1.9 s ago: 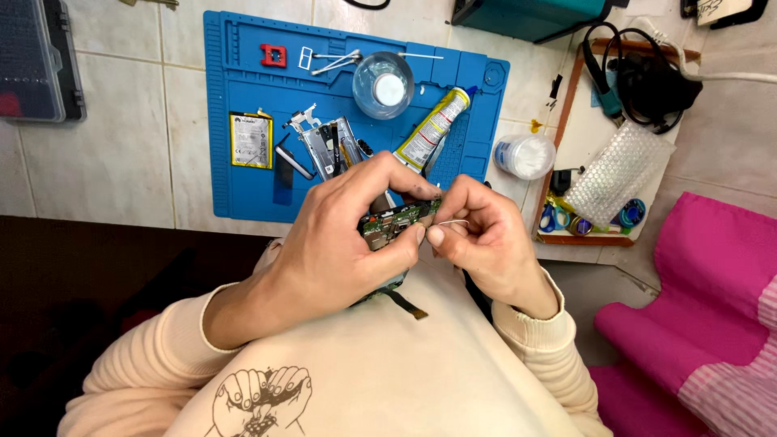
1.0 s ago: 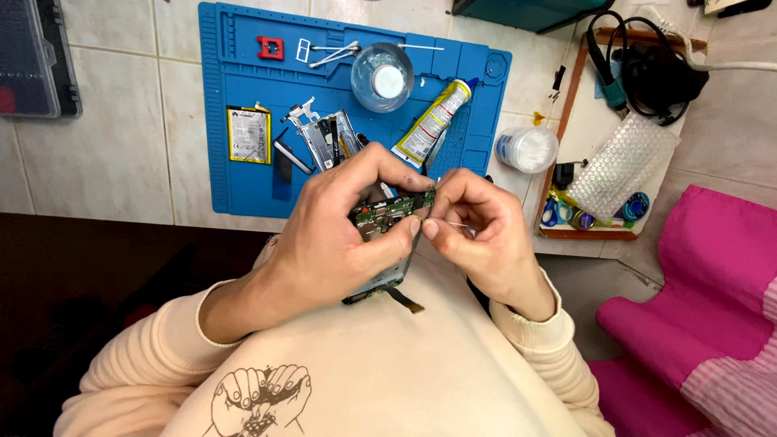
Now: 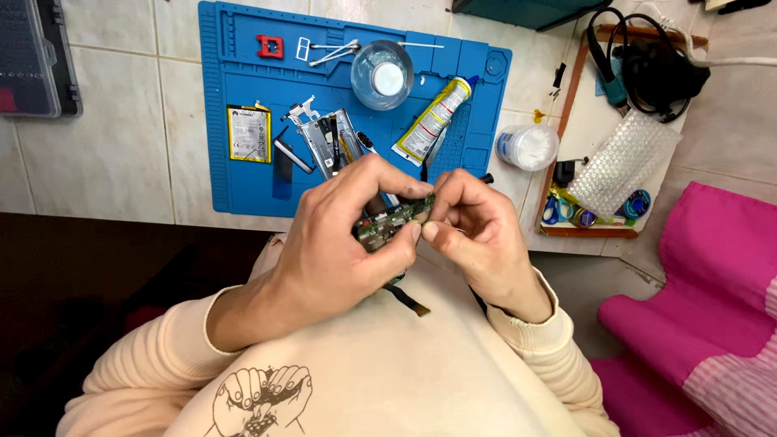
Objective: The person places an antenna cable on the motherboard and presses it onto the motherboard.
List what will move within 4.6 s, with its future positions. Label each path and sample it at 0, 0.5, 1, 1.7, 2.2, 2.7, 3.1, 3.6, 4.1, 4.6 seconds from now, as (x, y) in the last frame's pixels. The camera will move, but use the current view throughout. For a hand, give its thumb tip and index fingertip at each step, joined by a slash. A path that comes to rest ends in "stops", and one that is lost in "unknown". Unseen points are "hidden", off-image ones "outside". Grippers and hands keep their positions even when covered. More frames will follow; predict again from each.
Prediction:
opened smartphone chassis with green motherboard: (388, 243) (384, 243) (378, 238) (379, 235) (372, 237) (374, 251) (376, 252) (380, 244) (382, 239) (383, 238)
thin white antenna cable: (456, 228) (457, 232) (461, 243) (460, 242) (460, 239) (463, 238) (464, 242) hidden hidden hidden
left hand: (409, 225)/(419, 196) (411, 213)/(405, 163) (410, 215)/(389, 161) (408, 215)/(390, 166) (403, 219)/(388, 175) (400, 225)/(389, 176) (401, 229)/(391, 183) (400, 233)/(394, 188) (402, 235)/(397, 193) (401, 233)/(396, 197)

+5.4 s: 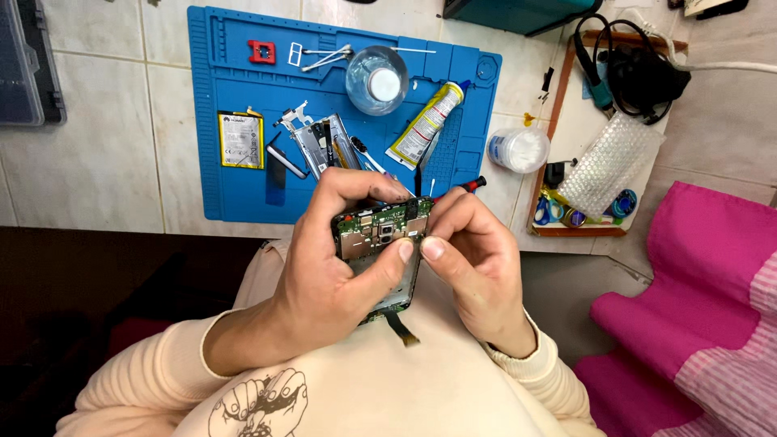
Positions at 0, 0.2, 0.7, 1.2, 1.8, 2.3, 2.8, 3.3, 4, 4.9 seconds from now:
left hand: (405, 242)/(389, 196) (404, 241)/(389, 197) (405, 245)/(390, 206) (407, 247)/(393, 213) (405, 243)/(395, 213) (403, 244)/(393, 213) (402, 244)/(396, 218) (399, 238)/(389, 202) (400, 250)/(388, 202) (402, 253)/(391, 214)

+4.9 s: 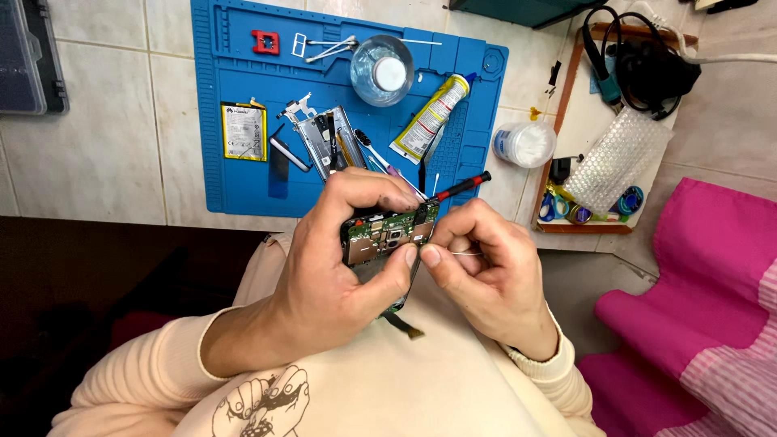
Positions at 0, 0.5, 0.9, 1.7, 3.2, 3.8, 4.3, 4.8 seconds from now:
opened smartphone chassis with green motherboard: (385, 255) (386, 254) (387, 252) (389, 253) (383, 264) (392, 265) (391, 268) (392, 273)
thin white antenna cable: (464, 254) (463, 253) (464, 254) (465, 253) (462, 247) (457, 263) (450, 280) (451, 299)
left hand: (409, 245)/(398, 205) (410, 246)/(400, 208) (412, 249)/(401, 209) (413, 250)/(402, 216) (404, 230)/(391, 194) (420, 262)/(420, 248) (426, 282)/(424, 265) (431, 295)/(428, 278)
right hand: (425, 247)/(440, 253) (424, 247)/(443, 255) (426, 249)/(444, 256) (425, 250)/(446, 255) (446, 252)/(436, 238) (432, 270)/(464, 258) (433, 289)/(473, 303) (440, 297)/(482, 328)

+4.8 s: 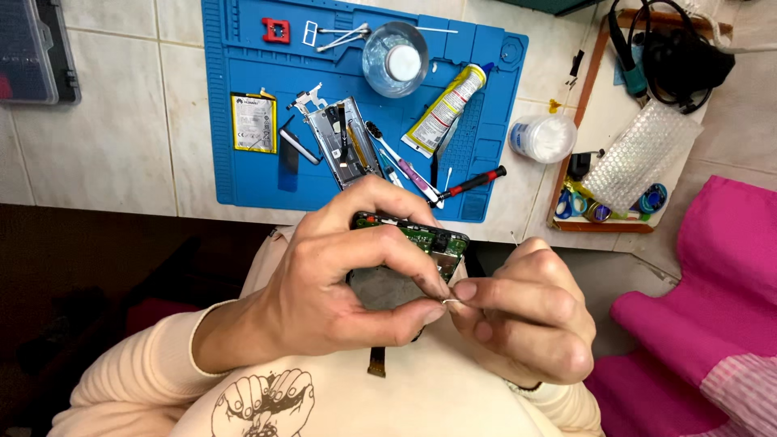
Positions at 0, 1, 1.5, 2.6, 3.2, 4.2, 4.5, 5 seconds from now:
opened smartphone chassis with green motherboard: (399, 274) (404, 280) (403, 273) (400, 268) (402, 269) (368, 220) (353, 219) (352, 241)
thin white antenna cable: (460, 303) (460, 323) (474, 305) (482, 275) (482, 267) (451, 211) (439, 212) (415, 259)
left hand: (440, 299)/(437, 281) (446, 315)/(440, 302) (434, 277)/(444, 272) (429, 262)/(422, 213) (427, 256)/(427, 227) (392, 181)/(351, 108) (375, 179)/(320, 94) (379, 201)/(315, 107)
right hand: (449, 300)/(493, 334) (448, 317)/(488, 344) (466, 304)/(485, 290) (441, 263)/(460, 264) (442, 259)/(451, 257) (447, 244)/(442, 257) (460, 250)/(433, 265) (427, 292)/(410, 326)

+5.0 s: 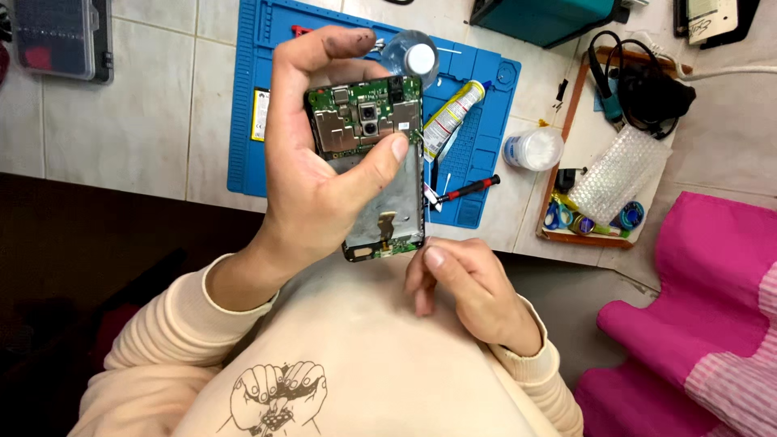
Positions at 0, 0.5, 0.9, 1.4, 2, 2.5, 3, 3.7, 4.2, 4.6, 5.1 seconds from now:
opened smartphone chassis with green motherboard: (374, 172) (385, 187) (387, 207) (397, 215) (397, 210) (397, 217) (392, 209) (395, 218) (404, 218) (406, 223) (404, 216)
thin white antenna cable: (429, 192) (461, 178) (453, 213) (444, 213) (441, 220) (438, 226) (435, 222) (438, 230) (448, 237) (450, 244) (442, 248)
left hand: (401, 135)/(355, 47) (413, 156)/(374, 74) (420, 177)/(396, 93) (425, 190)/(413, 112) (425, 182)/(405, 107) (426, 184)/(406, 116) (420, 177)/(399, 107) (422, 191)/(403, 119) (432, 196)/(416, 127) (434, 201)/(419, 125) (442, 194)/(416, 109)
right hand: (430, 249)/(410, 293) (421, 257)/(437, 285) (497, 236)/(485, 211) (440, 216)/(457, 233) (437, 223)/(453, 241) (430, 235)/(448, 256) (429, 231)/(448, 247) (436, 239)/(451, 225) (454, 216)/(459, 210) (448, 221)/(463, 216) (443, 223)/(458, 215)

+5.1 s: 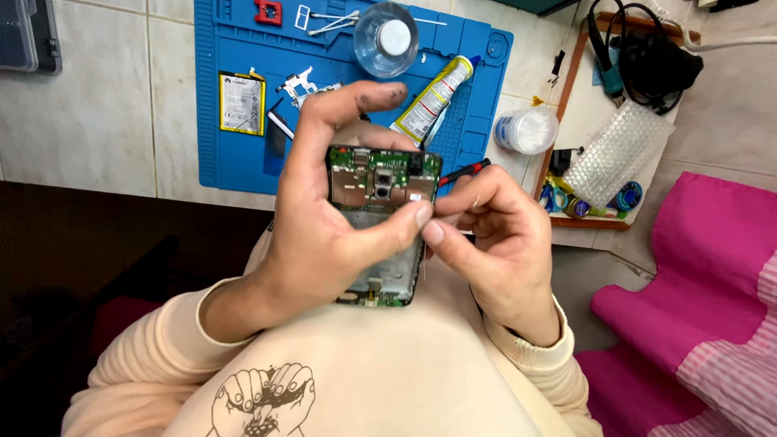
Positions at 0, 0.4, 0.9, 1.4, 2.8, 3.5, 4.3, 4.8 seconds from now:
opened smartphone chassis with green motherboard: (380, 227) (370, 196) (366, 177) (374, 160) (386, 148) (422, 143) (427, 143) (440, 137)
thin white antenna cable: (427, 252) (420, 217) (422, 202) (432, 197) (431, 177) (463, 174) (468, 176) (473, 182)
left hand: (423, 201)/(390, 102) (413, 163)/(378, 63) (417, 147)/(377, 41) (421, 121)/(379, 23) (427, 107)/(386, 9) (405, 186)/(346, 12) (414, 244)/(398, 218) (394, 243)/(340, 150)
right hand: (428, 225)/(445, 215) (419, 246)/(428, 240) (413, 253)/(425, 248) (430, 256)/(438, 249) (419, 228)/(431, 192) (443, 233)/(459, 223) (446, 230)/(454, 218) (427, 236)/(462, 220)

